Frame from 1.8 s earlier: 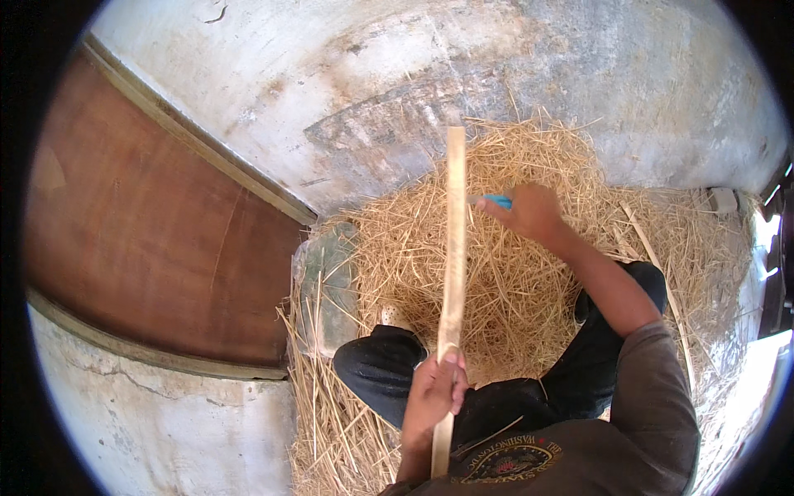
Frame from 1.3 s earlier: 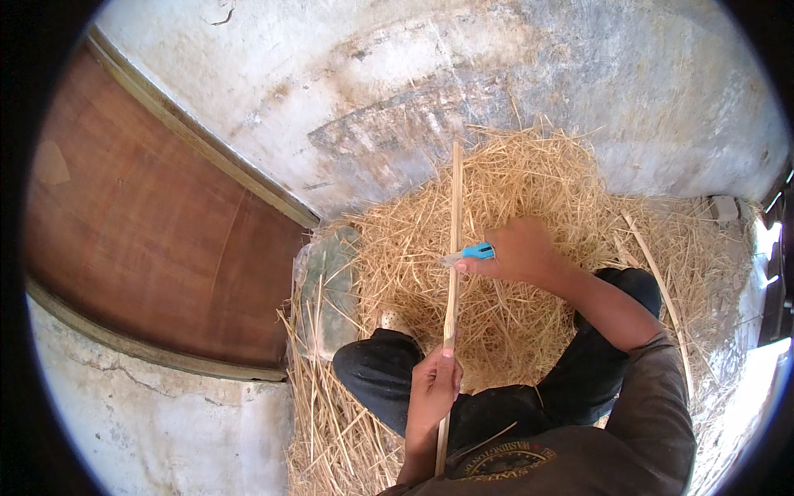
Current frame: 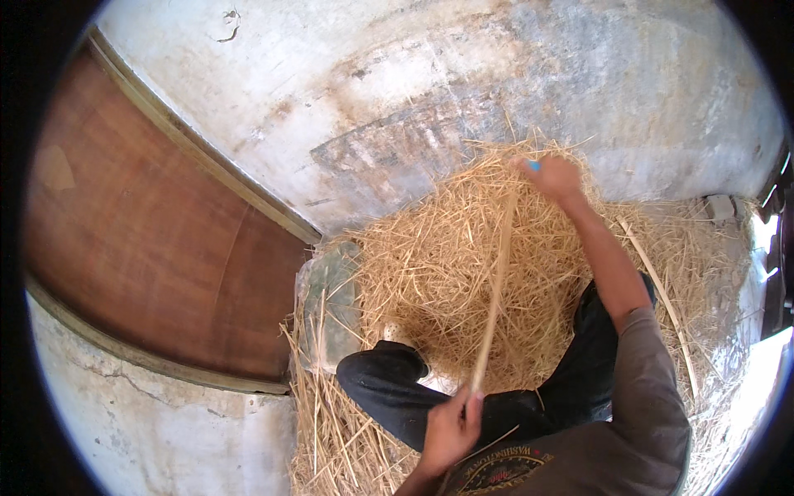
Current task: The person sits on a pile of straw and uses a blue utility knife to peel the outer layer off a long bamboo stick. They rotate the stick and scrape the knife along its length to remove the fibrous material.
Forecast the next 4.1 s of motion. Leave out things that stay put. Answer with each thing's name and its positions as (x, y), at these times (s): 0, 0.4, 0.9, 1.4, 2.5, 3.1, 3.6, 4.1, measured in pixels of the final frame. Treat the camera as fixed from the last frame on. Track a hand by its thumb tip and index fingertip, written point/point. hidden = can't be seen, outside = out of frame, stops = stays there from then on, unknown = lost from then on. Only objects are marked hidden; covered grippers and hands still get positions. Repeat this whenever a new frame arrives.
long bamboo stick: (489, 332) (443, 334) (469, 345) (494, 346) (452, 339) (447, 340) (450, 344) (462, 356)
blue utility knife: (533, 165) (465, 291) (497, 215) (537, 169) (468, 299) (463, 319) (465, 301) (541, 157)
left hand: (470, 391)/(468, 388) (448, 370)/(441, 355) (464, 376)/(450, 359) (477, 399)/(468, 384) (443, 368)/(468, 363) (442, 368)/(461, 361) (444, 379)/(462, 371) (446, 404)/(467, 399)
right hand: (503, 175)/(536, 194) (457, 297)/(497, 281) (472, 246)/(510, 243) (510, 169)/(542, 194) (459, 303)/(498, 287) (457, 344)/(485, 309) (458, 310)/(493, 289) (525, 150)/(547, 182)

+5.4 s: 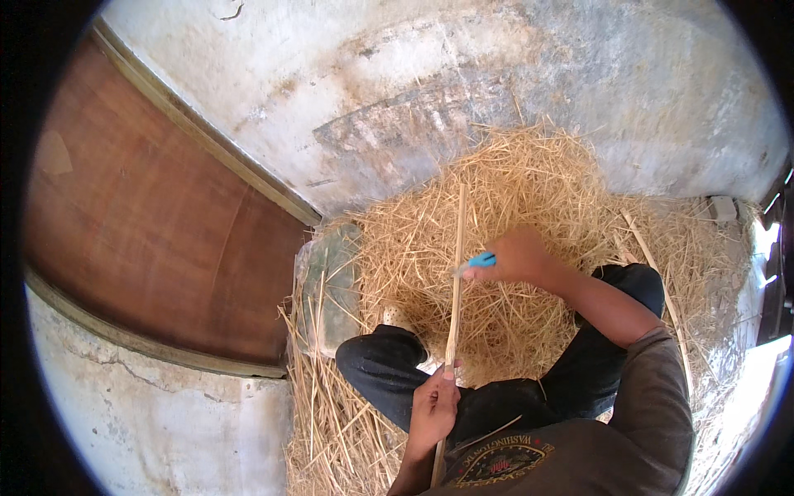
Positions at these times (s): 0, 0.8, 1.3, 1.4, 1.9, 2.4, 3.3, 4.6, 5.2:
long bamboo stick: (452, 337) (439, 334) (456, 336) (446, 334) (466, 339) (438, 328) (459, 333) (457, 333) (436, 320)
blue utility knife: (481, 260) (465, 306) (490, 226) (473, 284) (505, 192) (465, 313) (490, 212) (486, 253) (484, 254)
left hand: (449, 373)/(462, 363) (426, 360)/(454, 365) (441, 368)/(466, 377) (435, 365)/(461, 375) (452, 380)/(474, 391) (420, 356)/(447, 371) (443, 362)/(464, 379) (445, 368)/(464, 385) (424, 354)/(448, 367)
right hand: (468, 277)/(508, 263) (458, 321)/(497, 296) (474, 245)/(512, 245) (464, 288)/(503, 276) (503, 188)/(535, 198) (459, 325)/(497, 300) (473, 228)/(507, 224) (477, 266)/(508, 247) (470, 263)/(508, 255)

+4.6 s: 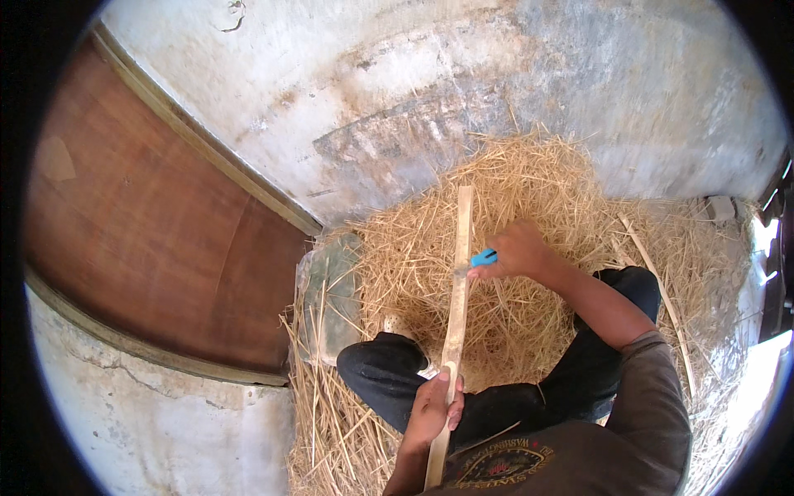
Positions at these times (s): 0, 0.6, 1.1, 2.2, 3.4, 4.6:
long bamboo stick: (454, 337) (433, 325) (447, 329) (447, 336) (449, 329) (447, 342)
blue utility knife: (483, 259) (480, 260) (463, 305) (467, 285) (471, 288) (502, 206)
left hand: (443, 371)/(461, 388) (422, 358)/(445, 371) (444, 364)/(459, 376) (446, 374)/(454, 387) (452, 364)/(458, 357) (451, 387)/(455, 379)
right hand: (474, 272)/(504, 253) (467, 269)/(504, 260) (458, 314)/(497, 291) (456, 312)/(494, 289) (462, 303)/(503, 286) (486, 210)/(521, 221)

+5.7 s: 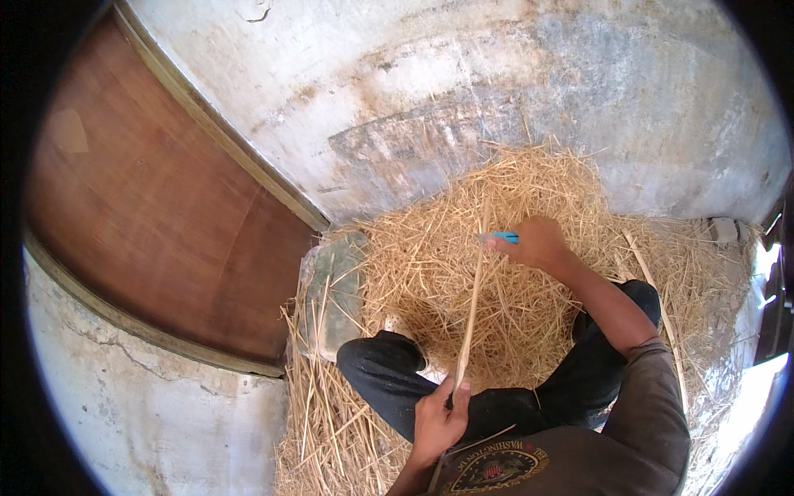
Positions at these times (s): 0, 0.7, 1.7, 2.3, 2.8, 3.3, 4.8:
long bamboo stick: (465, 350) (459, 344) (447, 327) (457, 334) (455, 328) (468, 348) (454, 346)
blue utility knife: (505, 238) (481, 302) (477, 305) (472, 313) (474, 291) (501, 235) (474, 305)
left hand: (463, 384)/(456, 367) (461, 376)/(455, 360) (438, 354)/(460, 353) (453, 360)/(470, 359) (451, 351)/(469, 351) (457, 380)/(474, 378) (451, 384)/(464, 377)
right hand: (483, 257)/(520, 258) (470, 316)/(506, 300) (468, 327)/(504, 307) (463, 330)/(499, 308) (466, 307)/(499, 284) (480, 252)/(517, 251) (466, 315)/(504, 299)

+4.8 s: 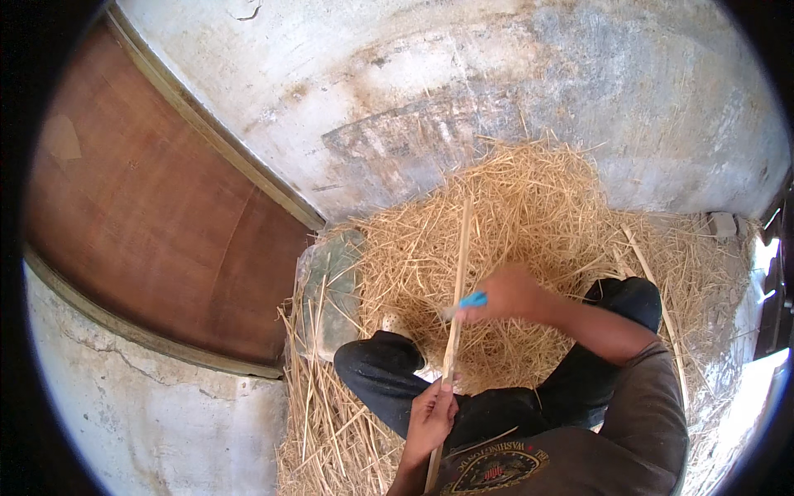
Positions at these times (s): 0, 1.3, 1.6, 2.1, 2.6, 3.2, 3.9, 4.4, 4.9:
long bamboo stick: (452, 343) (422, 312) (445, 314) (477, 354) (438, 335) (457, 313) (468, 329) stops
blue utility knife: (471, 301) (667, 273) (640, 361) (511, 346) (473, 302) (479, 293) (489, 293) (498, 285) (526, 251)
left hand: (449, 383)/(463, 375) (417, 343)/(437, 351) (437, 333)/(452, 353) (463, 378)/(478, 398) (437, 345)/(451, 364) (448, 336)/(449, 353) (458, 348)/(461, 367) (460, 360)/(462, 381) (459, 356)/(466, 376)
right hand: (463, 312)/(501, 294) (663, 276)/(659, 294) (641, 360)/(630, 382) (494, 367)/(533, 345) (466, 310)/(501, 285) (469, 315)/(500, 298) (480, 319)/(517, 296) (492, 282)/(522, 272) (517, 255)/(549, 258)

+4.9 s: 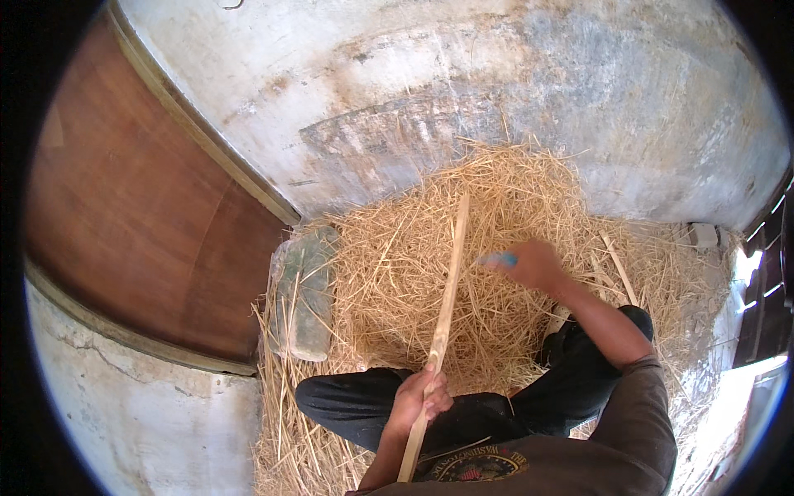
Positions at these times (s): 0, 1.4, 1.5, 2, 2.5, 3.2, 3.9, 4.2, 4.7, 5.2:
long bamboo stick: (440, 339) (456, 352) (488, 352) (439, 341) (437, 335) (427, 346) (464, 362) (417, 346) (433, 348) (456, 356)
blue utility knife: (502, 259) (510, 216) (556, 183) (490, 254) (466, 293) (459, 314) (536, 199) (475, 292) (463, 307) (534, 200)
left hand: (431, 365)/(438, 384) (445, 382)/(451, 402) (459, 400)/(465, 417) (431, 372)/(437, 396) (431, 357)/(437, 380) (428, 380)/(432, 399) (445, 403)/(449, 413) (410, 383)/(420, 403) (424, 379)/(431, 402) (439, 394)/(443, 415)
right hand: (494, 263)/(526, 268) (493, 213)/(521, 233) (531, 178)/(549, 210) (466, 282)/(503, 276) (458, 320)/(492, 290) (454, 323)/(492, 307) (507, 201)/(536, 225) (461, 301)/(495, 295) (452, 332)/(481, 310) (511, 203)/(538, 222)

